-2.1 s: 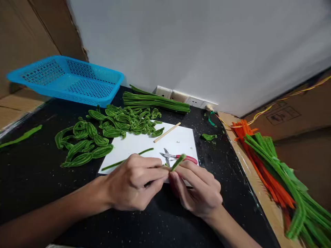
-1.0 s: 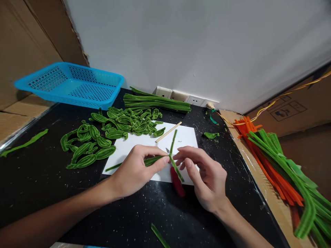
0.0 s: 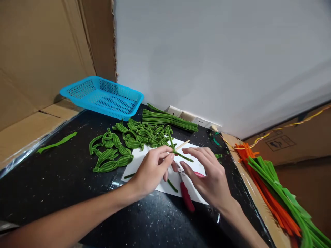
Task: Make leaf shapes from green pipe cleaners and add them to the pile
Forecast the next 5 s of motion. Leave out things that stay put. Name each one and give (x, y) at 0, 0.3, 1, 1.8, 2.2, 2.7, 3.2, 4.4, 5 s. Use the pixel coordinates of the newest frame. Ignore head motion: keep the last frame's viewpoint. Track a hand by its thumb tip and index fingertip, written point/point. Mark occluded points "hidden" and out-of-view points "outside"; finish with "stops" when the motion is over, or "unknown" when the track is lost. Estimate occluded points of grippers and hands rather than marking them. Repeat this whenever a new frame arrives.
green pipe cleaner leaf: (174, 151) (177, 155) (182, 173) (180, 165) (190, 176) (191, 183) (190, 181) (189, 176) (190, 173)
left hand: (177, 153)/(177, 156) (181, 158)/(179, 161) (185, 174)/(185, 168) (179, 155)/(173, 150) (193, 179)/(188, 180) (198, 179)/(191, 184) (196, 182)/(187, 171) (197, 185)/(189, 178) (197, 182)/(190, 178)
right hand: (184, 162)/(182, 153) (187, 166)/(181, 161) (193, 172)/(188, 170) (183, 176)/(183, 166) (197, 166)/(195, 166) (197, 171)/(195, 174) (195, 170)/(193, 164) (193, 165)/(190, 154) (196, 163)/(192, 165)

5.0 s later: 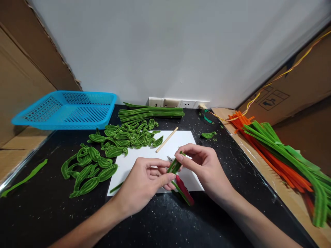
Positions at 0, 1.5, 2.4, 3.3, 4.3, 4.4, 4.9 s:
green pipe cleaner leaf: (174, 167) (172, 159) (172, 159) (170, 158) (167, 169) (168, 170) (162, 170)
left hand: (182, 175)/(179, 171) (175, 166)/(176, 182) (175, 164)/(179, 174) (171, 158)/(165, 150) (173, 162)/(168, 164) (173, 163)/(168, 164) (170, 163)/(167, 160)
right hand: (175, 154)/(176, 157) (172, 159)/(175, 160) (176, 157)/(168, 155) (178, 150)/(178, 146) (167, 161)/(168, 160) (168, 162)/(169, 159) (167, 162)/(166, 151)

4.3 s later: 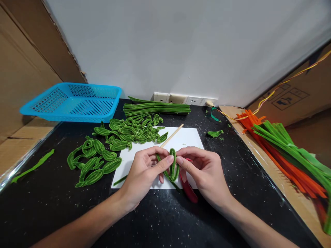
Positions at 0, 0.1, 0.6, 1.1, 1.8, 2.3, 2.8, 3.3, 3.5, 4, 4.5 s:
green pipe cleaner leaf: (173, 165) (174, 166) (167, 167) (166, 161) (168, 160) (167, 160) (165, 160) (167, 159) (167, 159) (175, 165) (170, 158)
left hand: (179, 158)/(173, 160) (180, 159)/(174, 161) (176, 160)/(173, 157) (175, 160)/(174, 159) (174, 156)/(175, 155) (165, 144)/(160, 141) (174, 159)/(172, 147) (178, 156)/(174, 157) (181, 159)/(174, 160) (185, 167)/(181, 174) (178, 157)/(178, 164)
right hand: (174, 157)/(174, 157) (175, 159)/(175, 155) (173, 159)/(172, 147) (175, 157)/(175, 159) (177, 153)/(177, 157) (178, 152)/(180, 153) (179, 153)/(178, 155) (179, 154)/(179, 157) (179, 154)/(179, 158) (188, 156)/(175, 151) (183, 156)/(181, 158)

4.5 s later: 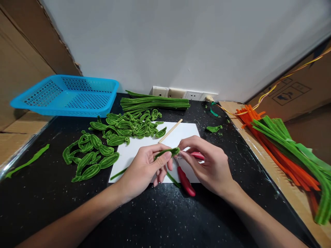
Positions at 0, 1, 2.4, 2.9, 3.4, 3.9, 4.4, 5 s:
green pipe cleaner leaf: (168, 152) (165, 154) (161, 153) (161, 153) (164, 162) (160, 164) (161, 162) (165, 156)
left hand: (176, 151)/(176, 159) (174, 153)/(173, 163) (175, 150)/(169, 160) (172, 151)/(168, 159) (180, 162)/(179, 171) (175, 165)/(175, 170) (176, 165)/(176, 168) (177, 159)/(176, 167)
right hand: (182, 151)/(179, 153) (182, 157)/(178, 154) (176, 156)/(173, 156) (179, 157)/(173, 158) (184, 164)/(175, 162) (180, 167)/(176, 168) (180, 166)/(174, 163) (189, 159)/(179, 153)

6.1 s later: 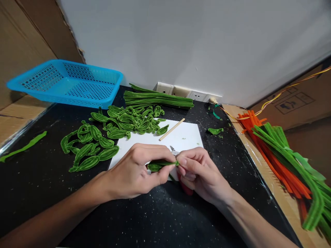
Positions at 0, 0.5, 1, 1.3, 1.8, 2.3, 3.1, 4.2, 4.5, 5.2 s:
green pipe cleaner leaf: (162, 165) (173, 163) (179, 177) (164, 173) (174, 162) (176, 171) (164, 174) (173, 162) (165, 167) (172, 157)
left hand: (173, 167)/(177, 168) (178, 164)/(173, 177) (180, 178)/(173, 194) (179, 177)/(167, 196) (169, 168)/(167, 176) (178, 175)/(177, 190) (178, 179)/(173, 198) (169, 168)/(174, 169) (173, 165)/(175, 174) (171, 164)/(174, 170)
right hand: (178, 159)/(182, 177) (180, 166)/(175, 162) (186, 180)/(177, 180) (177, 174)/(179, 186) (173, 159)/(177, 171) (182, 170)/(178, 175) (179, 171)/(182, 191) (173, 161)/(179, 178) (176, 156)/(180, 171) (176, 154)/(178, 174)

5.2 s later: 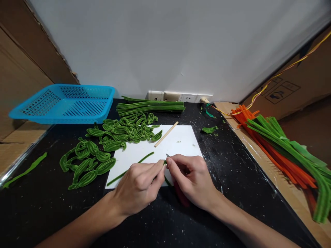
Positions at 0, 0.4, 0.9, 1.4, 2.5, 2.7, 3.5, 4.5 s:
green pipe cleaner leaf: (164, 163) (155, 170) (167, 167) (166, 172) (157, 171) (159, 173) (168, 170) (157, 170)
left hand: (163, 170)/(169, 175) (169, 166)/(169, 179) (168, 164)/(165, 183) (168, 166)/(164, 184) (167, 164)/(158, 178) (169, 167)/(160, 181) (170, 165)/(163, 181) (171, 167)/(167, 185)
right hand: (166, 160)/(172, 179) (168, 157)/(170, 170) (171, 167)/(170, 172) (174, 165)/(171, 177) (171, 171)/(166, 171) (173, 173)/(170, 175) (173, 169)/(172, 179) (172, 169)/(171, 180)

